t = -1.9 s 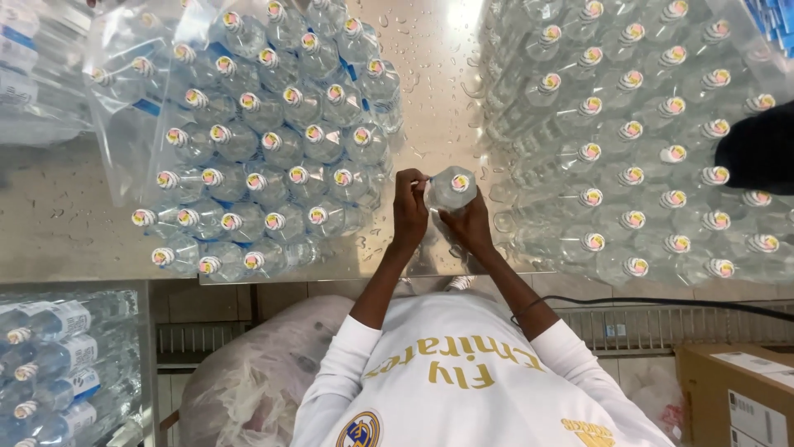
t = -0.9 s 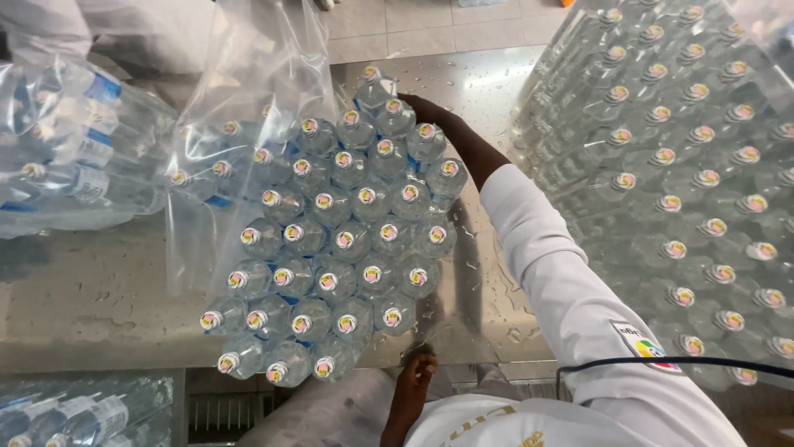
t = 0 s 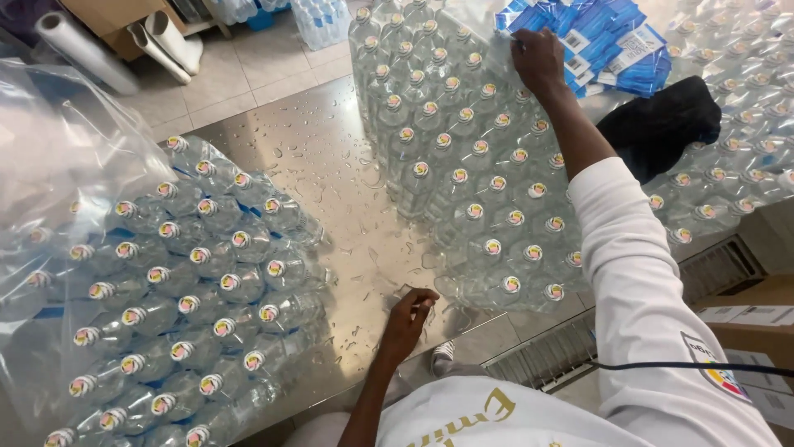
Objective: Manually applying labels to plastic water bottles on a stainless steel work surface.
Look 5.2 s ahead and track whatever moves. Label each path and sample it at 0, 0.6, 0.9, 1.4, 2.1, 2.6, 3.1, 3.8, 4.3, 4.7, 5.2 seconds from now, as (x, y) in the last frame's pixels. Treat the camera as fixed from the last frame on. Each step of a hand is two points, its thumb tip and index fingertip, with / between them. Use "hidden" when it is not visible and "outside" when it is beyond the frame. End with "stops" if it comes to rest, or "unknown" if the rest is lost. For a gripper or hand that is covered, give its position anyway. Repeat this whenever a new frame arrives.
clear water bottle: (418, 184) (418, 184) (420, 196) (396, 271) stops
blue and white label sleeve: (527, 27) (551, 47) (540, 160) (433, 267) (397, 291) (402, 285) (402, 296) (392, 301) (400, 294) (396, 279) (394, 272)
left hand: (428, 300)/(437, 300) (437, 194)/(409, 160) (432, 189)/(424, 172) (405, 271)/(398, 250) (377, 255)/(399, 288) (410, 290)/(393, 270) (414, 289)/(404, 298) (394, 297)/(381, 283) (362, 290)/(380, 295) (395, 259)/(385, 271) (388, 269)/(385, 259)
right hand: (515, 40)/(512, 36) (551, 41)/(566, 53) (558, 159)/(565, 142) (448, 237)/(444, 236) (388, 296)/(411, 305) (402, 253)/(410, 247) (413, 313)/(398, 276) (406, 291)/(401, 280) (429, 266)/(422, 269) (416, 290)/(420, 283) (411, 294)/(414, 286)

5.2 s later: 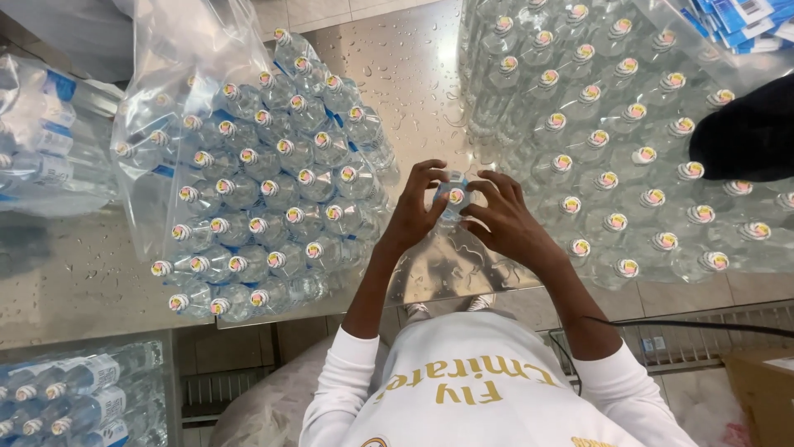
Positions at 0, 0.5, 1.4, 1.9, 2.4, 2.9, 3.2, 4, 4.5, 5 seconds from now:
left hand: (448, 193)/(447, 182) (440, 197)/(447, 168) (440, 195)/(446, 177) (438, 201)/(441, 182) (438, 206)/(438, 183) (437, 206)/(439, 183) (437, 208)/(438, 184) (434, 200)/(443, 181) stops
right hand: (464, 225)/(469, 218) (463, 225)/(467, 215) (473, 197)/(471, 176) (473, 193)/(463, 178) (477, 197)/(467, 178) (478, 197)/(469, 177) (481, 197)/(469, 180) (478, 187)/(463, 180) (480, 193)/(466, 180) (485, 193)/(471, 180)

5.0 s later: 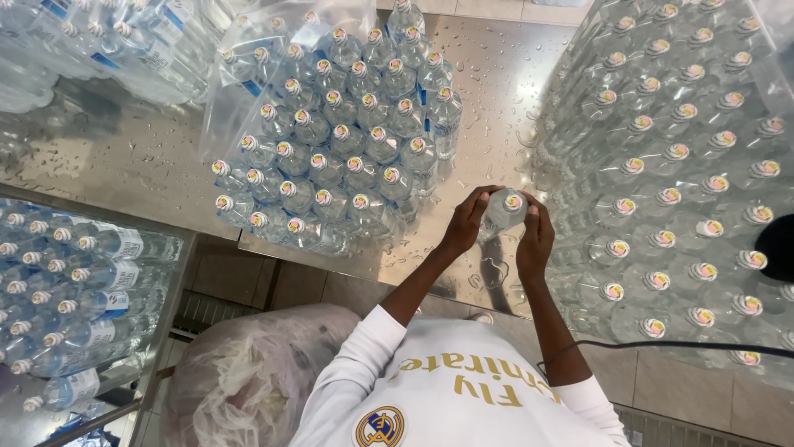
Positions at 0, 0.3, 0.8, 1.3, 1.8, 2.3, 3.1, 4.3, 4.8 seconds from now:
clear water bottle: (506, 209) (506, 209) (507, 209) (506, 209) (507, 210) (509, 208) (444, 134) (423, 49) (422, 50)
clear water bottle: hidden hidden (435, 70) (435, 70) (435, 70) (435, 70) (435, 70) (462, 14) (461, 27)
left hand: (486, 193)/(502, 186) (486, 217)/(495, 188) (482, 218)/(495, 188) (483, 201)/(496, 187) (486, 199)/(497, 190) (479, 204)/(489, 194) (432, 224)/(434, 223) (404, 260)/(411, 257) (434, 266)/(439, 266)
right hand: (536, 208)/(527, 191) (529, 221)/(530, 197) (529, 223)/(527, 197) (531, 205)/(524, 195) (531, 207)/(521, 194) (530, 233)/(535, 202) (435, 171)/(453, 132) (421, 103)/(441, 64) (588, 94)/(605, 106)

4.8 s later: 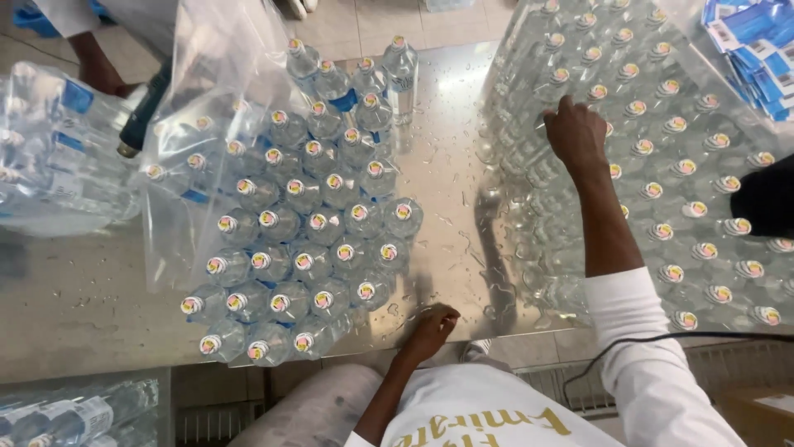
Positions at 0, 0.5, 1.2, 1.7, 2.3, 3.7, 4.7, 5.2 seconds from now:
clear water bottle: (555, 124) (494, 225) (502, 232) (502, 232) (502, 232) (502, 232) (508, 233) (499, 231)
blue and white label sleeve: hidden hidden (736, 24) (773, 32) (547, 246) (545, 296) (529, 241) (516, 226)
left hand: (454, 320)/(458, 317) (487, 299)/(476, 272) (462, 310)/(441, 293) (481, 297)/(477, 280) (533, 237)/(532, 231) (538, 290)/(524, 278) (520, 219)/(519, 218) (514, 216)/(514, 212)
right hand: (545, 113)/(563, 119) (500, 221)/(509, 211) (701, 56)/(730, 19) (788, 30)/outside (567, 225)/(557, 222) (547, 299)/(552, 252) (541, 256)/(547, 247) (541, 247)/(541, 236)

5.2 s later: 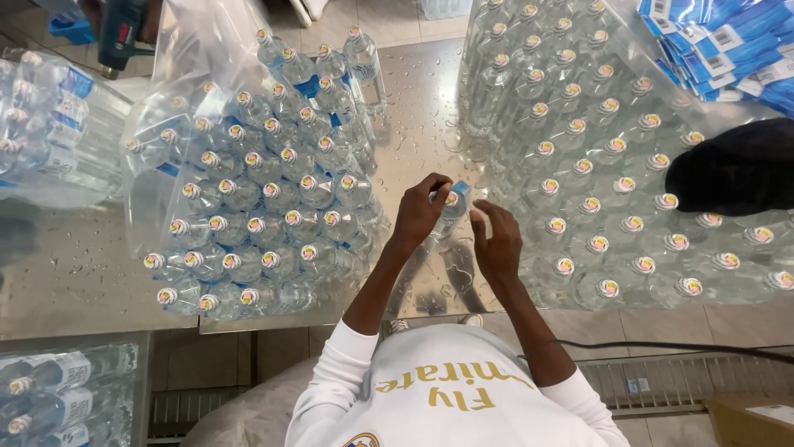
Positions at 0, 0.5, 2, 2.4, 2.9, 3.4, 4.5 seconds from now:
clear water bottle: (450, 207) (449, 206) (449, 208) (450, 208) (450, 209) (448, 209) (381, 143)
left hand: (450, 185)/(453, 183) (435, 197)/(442, 183) (425, 208)/(434, 190) (427, 203)/(438, 188) (430, 216)/(434, 192) (426, 223)/(428, 213) (407, 254)/(406, 251)
right hand: (471, 213)/(475, 204) (465, 199)/(460, 185) (471, 196)/(458, 189) (472, 192)/(459, 188) (473, 198)/(462, 191) (472, 198)/(463, 192) (370, 175)/(398, 143)

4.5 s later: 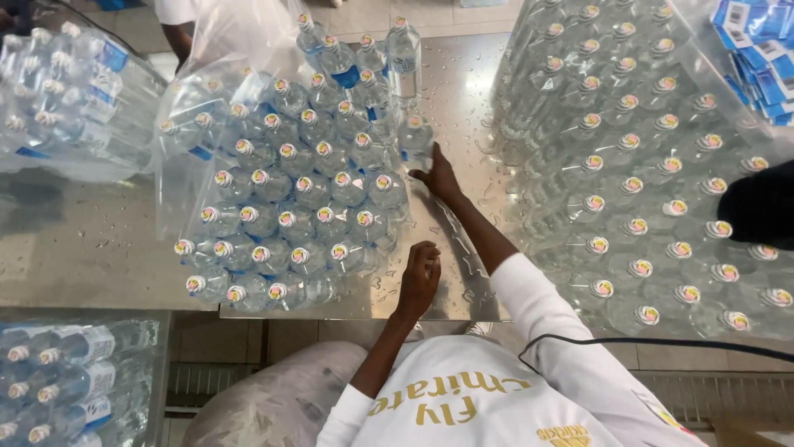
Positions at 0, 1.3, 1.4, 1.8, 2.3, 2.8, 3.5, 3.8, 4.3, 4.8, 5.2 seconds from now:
clear water bottle: (416, 139) (386, 114) stops
blue and white label sleeve: hidden hidden hidden (736, 7) outside (779, 81) (455, 261) (454, 266) (490, 258) (494, 266) (502, 253)
left hand: (437, 258)/(437, 254) (458, 277)/(461, 269) (461, 281)/(464, 272) (460, 294)/(466, 287) (475, 286)/(479, 282) (474, 273)/(480, 262) (436, 223)/(441, 249) (443, 229)/(449, 275) (494, 255)/(478, 241) (507, 256)/(497, 248) (492, 230)/(493, 246)
right hand: (402, 171)/(432, 139) (491, 208)/(493, 188) (545, 149)/(547, 137) (720, 39)/(719, 48) outside outside (442, 249)/(462, 248) (449, 242)/(462, 259) (499, 230)/(514, 215) (503, 271)/(504, 240) (517, 250)/(525, 242)

